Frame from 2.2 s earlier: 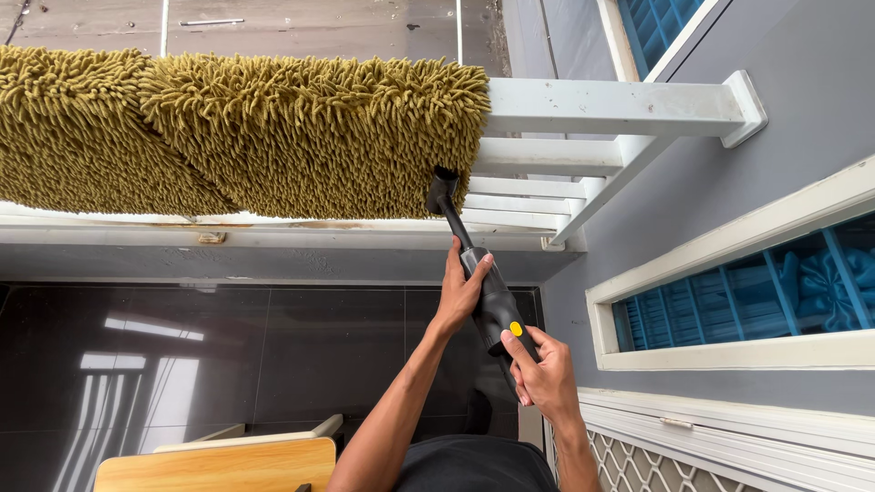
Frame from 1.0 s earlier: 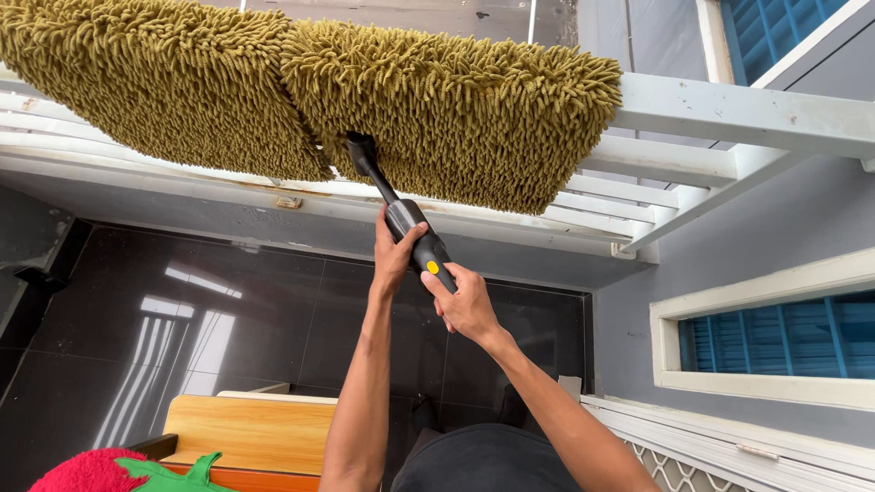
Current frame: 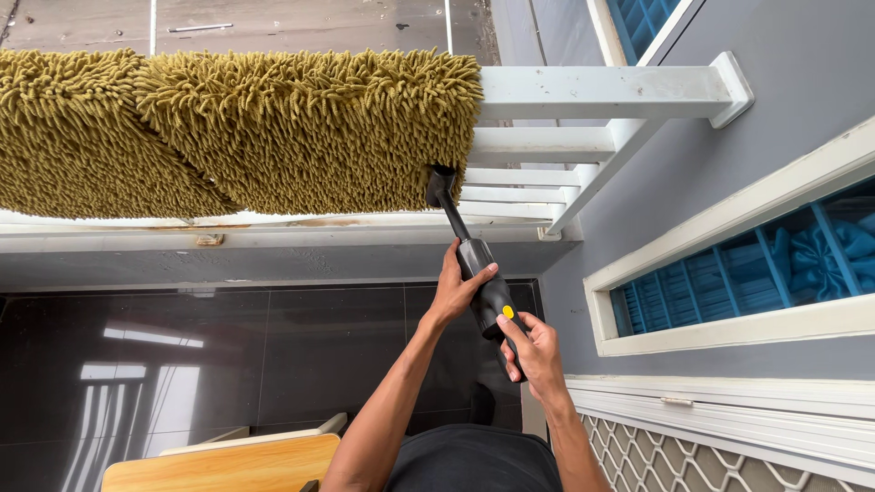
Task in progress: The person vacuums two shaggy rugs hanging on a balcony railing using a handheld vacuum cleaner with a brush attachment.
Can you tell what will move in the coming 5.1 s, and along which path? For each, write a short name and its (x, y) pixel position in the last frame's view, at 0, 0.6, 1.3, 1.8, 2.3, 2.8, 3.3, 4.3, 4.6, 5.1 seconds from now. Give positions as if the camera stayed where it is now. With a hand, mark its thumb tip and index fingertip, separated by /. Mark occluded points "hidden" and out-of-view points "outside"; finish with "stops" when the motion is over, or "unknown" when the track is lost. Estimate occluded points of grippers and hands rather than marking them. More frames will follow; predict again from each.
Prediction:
black handheld vacuum cleaner: (484, 277) (386, 293) (281, 239) (372, 255) (468, 272) (432, 293) (303, 270) (384, 256) (443, 267) (455, 298)
left hand: (495, 268)/(455, 239) (395, 284)/(361, 274) (286, 237)/(269, 232) (378, 252)/(351, 245) (473, 271)/(441, 255) (436, 294)/(409, 284) (306, 270)/(285, 268) (387, 257)/(364, 252) (445, 265)/(418, 256) (458, 298)/(435, 287)
right hand: (501, 318)/(498, 324) (400, 324)/(404, 333) (288, 270)/(300, 280) (382, 292)/(387, 299) (481, 316)/(479, 319) (446, 326)/(447, 332) (315, 300)/(323, 300) (394, 288)/(397, 298) (456, 303)/(453, 308) (461, 332)/(460, 335)

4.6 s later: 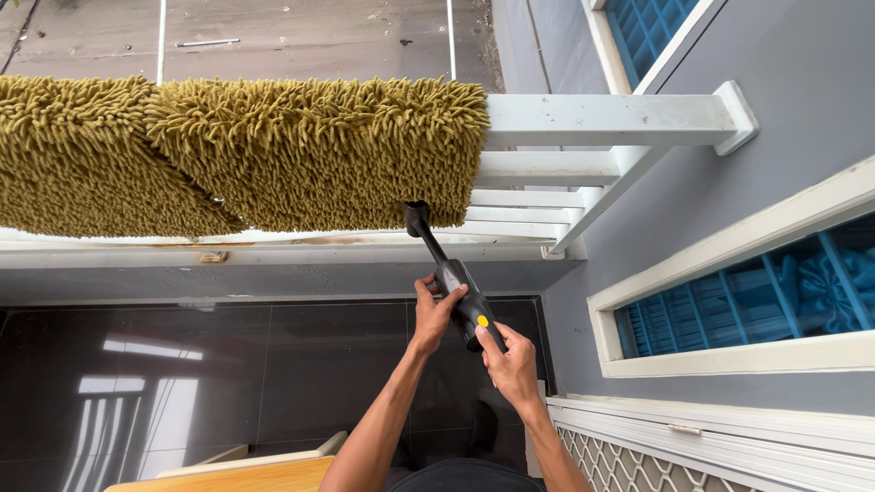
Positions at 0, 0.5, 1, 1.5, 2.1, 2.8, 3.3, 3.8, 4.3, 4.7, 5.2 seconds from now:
black handheld vacuum cleaner: (462, 290) (473, 319) (336, 304) (323, 277) (426, 293) (491, 312) (359, 307) (309, 270) (398, 286) (477, 296) (444, 323)
left hand: (463, 287)/(434, 278) (474, 320)/(450, 308) (340, 307)/(322, 304) (325, 279)/(310, 278) (428, 294)/(402, 288) (492, 314)/(466, 301) (362, 312)/(344, 309) (313, 273)/(295, 270) (401, 284)/(374, 278) (480, 296)/(448, 285) (445, 326)/(416, 317)
right hand: (478, 327)/(474, 332) (482, 355)/(480, 358) (347, 339)/(350, 335) (331, 309)/(337, 307) (440, 331)/(442, 327) (503, 354)/(505, 350) (374, 340)/(376, 337) (320, 302)/(327, 308) (413, 321)/(415, 321) (495, 337)/(493, 334) (463, 363)/(464, 366)

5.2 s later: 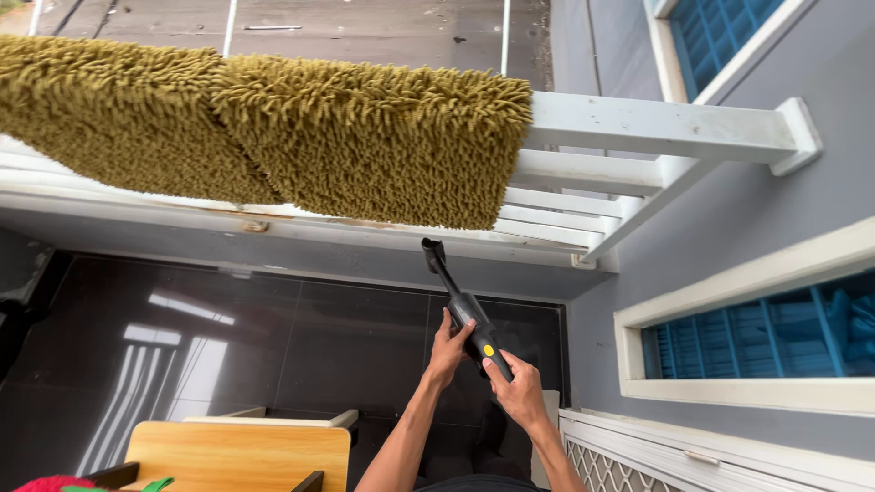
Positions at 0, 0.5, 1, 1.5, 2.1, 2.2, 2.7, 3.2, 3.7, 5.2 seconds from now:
black handheld vacuum cleaner: (470, 318) (326, 251) (383, 253) (492, 281) (510, 331) (478, 330) (333, 251) (390, 247) (495, 272) (325, 212)
left hand: (471, 322)/(443, 308) (322, 256)/(307, 245) (380, 258)/(364, 248) (486, 281)/(465, 268) (500, 332)/(480, 321) (472, 335)/(453, 325) (331, 256)/(314, 245) (386, 248)/(370, 236) (488, 273)/(464, 259) (319, 211)/(303, 201)
right hand: (484, 360)/(485, 364) (336, 296)/(345, 300) (392, 299)/(397, 296) (514, 326)/(519, 317) (528, 371)/(530, 372) (497, 368)/(501, 363) (346, 300)/(359, 285) (405, 285)/(413, 278) (520, 311)/(528, 304) (345, 253)/(349, 249)

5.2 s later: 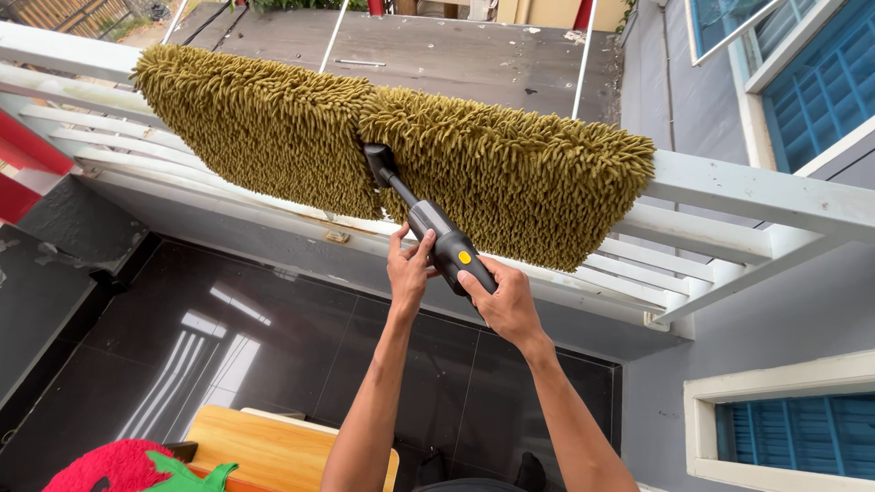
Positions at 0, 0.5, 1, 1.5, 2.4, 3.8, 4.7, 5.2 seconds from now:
black handheld vacuum cleaner: (439, 234) (553, 273) (672, 312) (689, 343) (457, 227) (717, 291) (658, 290) (550, 169)
left hand: (430, 231)/(410, 220) (545, 267)/(511, 253) (662, 307)/(614, 286) (667, 340)/(624, 314) (437, 222)/(410, 193) (688, 272)/(645, 235) (650, 294)/(600, 238) (544, 160)/(492, 135)
right hand: (462, 274)/(461, 271) (593, 318)/(590, 306) (730, 369)/(724, 351) (751, 402)/(738, 380) (496, 275)/(489, 247) (835, 350)/(836, 310) (789, 321)/(764, 292) (684, 158)/(670, 131)

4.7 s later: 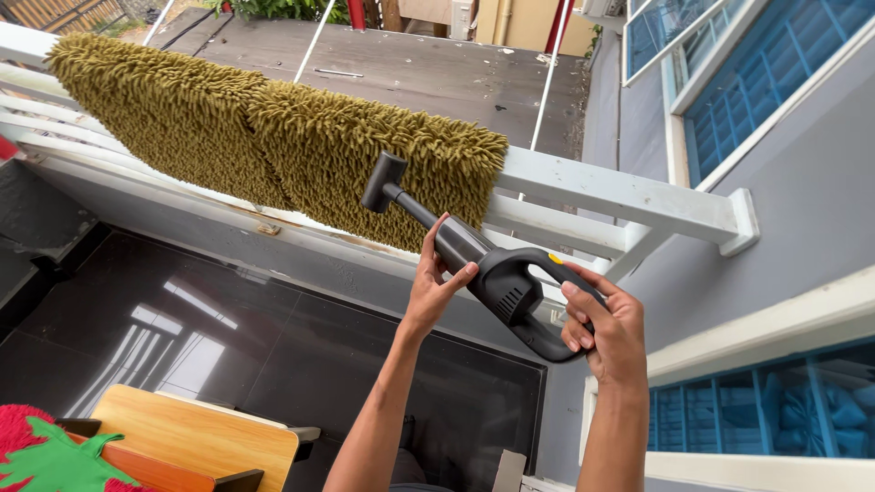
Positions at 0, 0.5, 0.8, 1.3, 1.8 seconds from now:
black handheld vacuum cleaner: (480, 262) (401, 152) (395, 110) (425, 114) (494, 135)
left hand: (475, 266)/(446, 217) (395, 143)/(366, 122) (388, 111)/(353, 85) (417, 106)/(386, 91) (495, 129)/(442, 113)
right hand: (567, 288)/(564, 267) (495, 143)/(496, 122) (490, 97)/(491, 83) (525, 80)/(516, 86) (603, 106)/(583, 114)

